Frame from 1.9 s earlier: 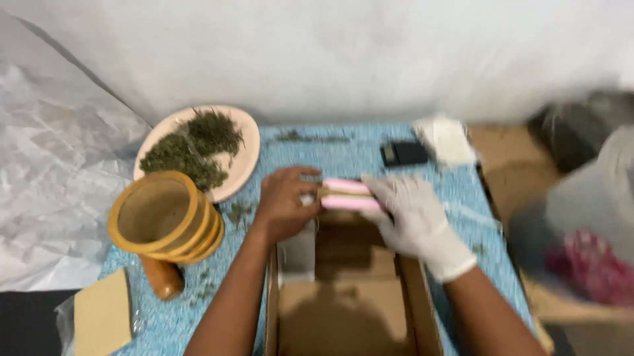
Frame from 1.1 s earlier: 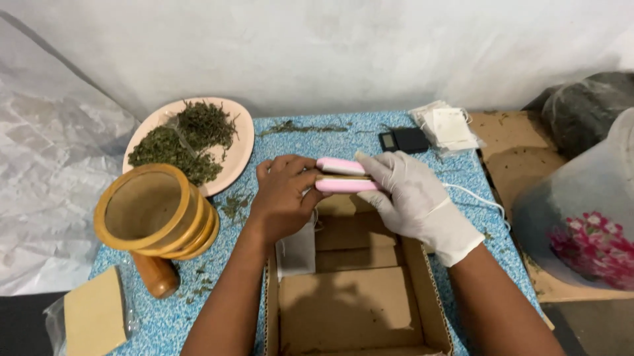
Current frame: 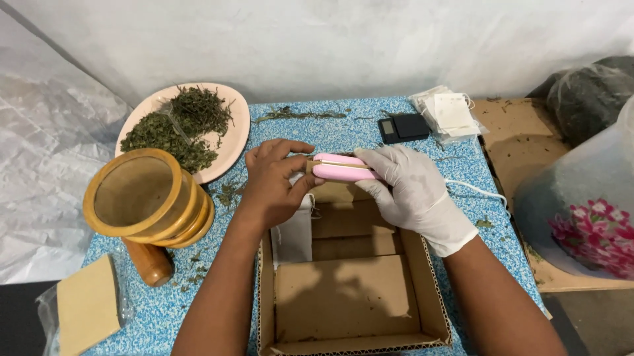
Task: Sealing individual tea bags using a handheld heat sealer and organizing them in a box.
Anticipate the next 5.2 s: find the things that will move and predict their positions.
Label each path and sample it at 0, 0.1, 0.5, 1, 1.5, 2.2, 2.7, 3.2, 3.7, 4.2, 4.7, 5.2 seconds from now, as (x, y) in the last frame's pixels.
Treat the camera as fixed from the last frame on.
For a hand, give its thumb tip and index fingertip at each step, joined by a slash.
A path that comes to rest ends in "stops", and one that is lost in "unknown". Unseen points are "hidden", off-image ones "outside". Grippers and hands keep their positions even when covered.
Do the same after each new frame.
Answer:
pink handheld heat sealer: (346, 168) (347, 170) (346, 172) (345, 171) (347, 165) (346, 168) (343, 173) (341, 172) (335, 160) stops
left hand: (324, 177)/(314, 177) (327, 179)/(319, 177) (328, 179)/(319, 180) (329, 180)/(318, 180) (335, 189)/(322, 160) (338, 194)/(328, 157) (333, 184)/(327, 167) (335, 186)/(327, 163) (334, 172)/(328, 156) stops
right hand: (359, 181)/(355, 154) (357, 184)/(355, 154) (358, 186)/(354, 157) (356, 184)/(355, 160) (357, 174)/(357, 159) (354, 184)/(356, 163) (350, 189)/(351, 153) (347, 186)/(354, 163) (339, 173)/(348, 156) stops

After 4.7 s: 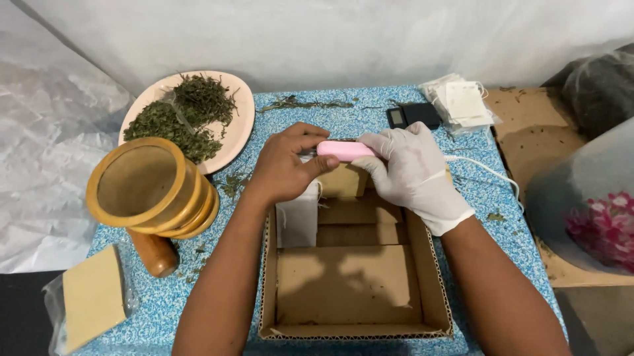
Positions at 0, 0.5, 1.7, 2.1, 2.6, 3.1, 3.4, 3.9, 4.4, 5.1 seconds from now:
left hand: (340, 161)/(335, 146) (339, 161)/(334, 148) (340, 181)/(329, 158) (341, 172)/(323, 168) (342, 174)/(317, 172) (341, 171)/(319, 174) (341, 173)/(320, 172) (340, 175)/(325, 168) (339, 177)/(321, 174) (339, 175)/(318, 174)
right hand: (349, 165)/(358, 149) (347, 163)/(358, 149) (352, 165)/(361, 155) (354, 162)/(365, 158) (356, 162)/(370, 162) stops

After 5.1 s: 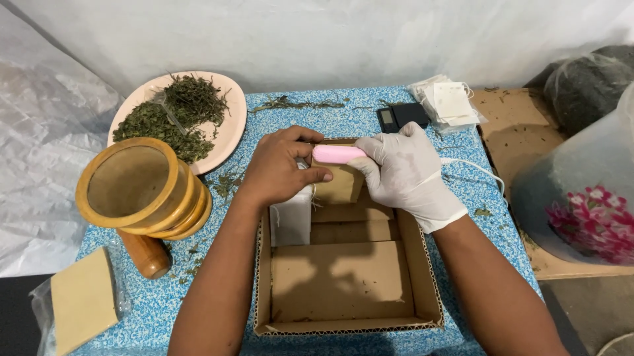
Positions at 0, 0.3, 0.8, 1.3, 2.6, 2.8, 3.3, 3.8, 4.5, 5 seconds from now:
left hand: (332, 174)/(311, 173) (329, 176)/(311, 174) (330, 175)/(315, 173) (333, 178)/(314, 175) (333, 172)/(318, 173) (332, 172)/(317, 174) (332, 173)/(314, 174) (337, 169)/(329, 154) (336, 169)/(329, 160) (337, 168)/(328, 163)
right hand: (348, 165)/(362, 158) (347, 165)/(357, 151) (347, 169)/(353, 148) (347, 170)/(355, 148) (348, 167)/(356, 146) (348, 167)/(358, 147) (348, 165)/(355, 147) (345, 167)/(354, 157) (347, 169)/(365, 158) (343, 169)/(368, 163)

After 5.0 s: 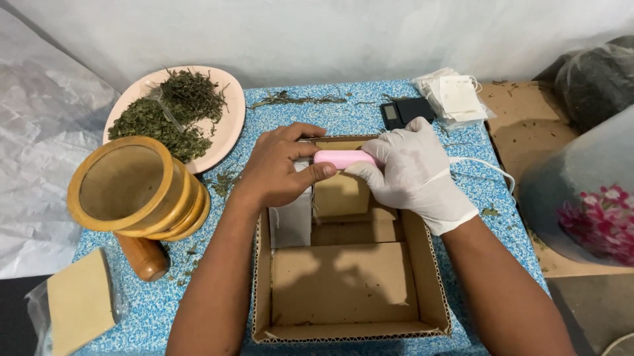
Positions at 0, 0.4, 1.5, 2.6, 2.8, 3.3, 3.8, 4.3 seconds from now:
right hand: (345, 169)/(370, 163) (345, 171)/(373, 165) (344, 171)/(342, 130) (342, 168)/(344, 144) stops

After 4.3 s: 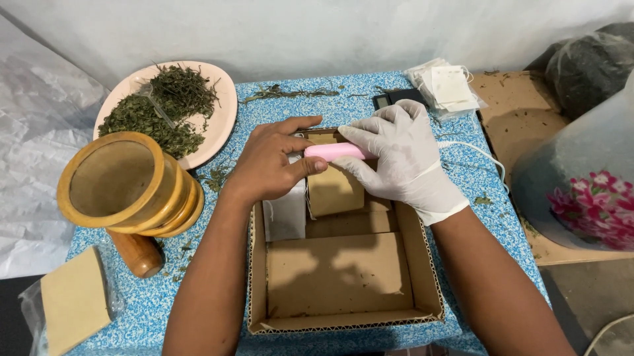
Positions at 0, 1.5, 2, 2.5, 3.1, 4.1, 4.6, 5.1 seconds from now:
pink handheld heat sealer: (338, 152) (364, 116) (401, 141) (406, 144) (480, 179) (490, 198) (495, 200) (501, 202)
tan paper pouch: (334, 186) (335, 171) stops
left hand: (329, 163)/(321, 158) (325, 155)/(313, 91) (374, 160)/(379, 87) (338, 156)/(341, 120) (450, 182)/(462, 155) (460, 199)/(471, 177) (394, 142)/(394, 126) (305, 162)/(302, 140)
right hand: (334, 161)/(338, 132) (357, 145)/(380, 95) (400, 171)/(407, 111) (404, 172)/(411, 120) (466, 207)/(486, 162) (477, 213)/(507, 186) (435, 159)/(439, 118) (343, 151)/(335, 126)

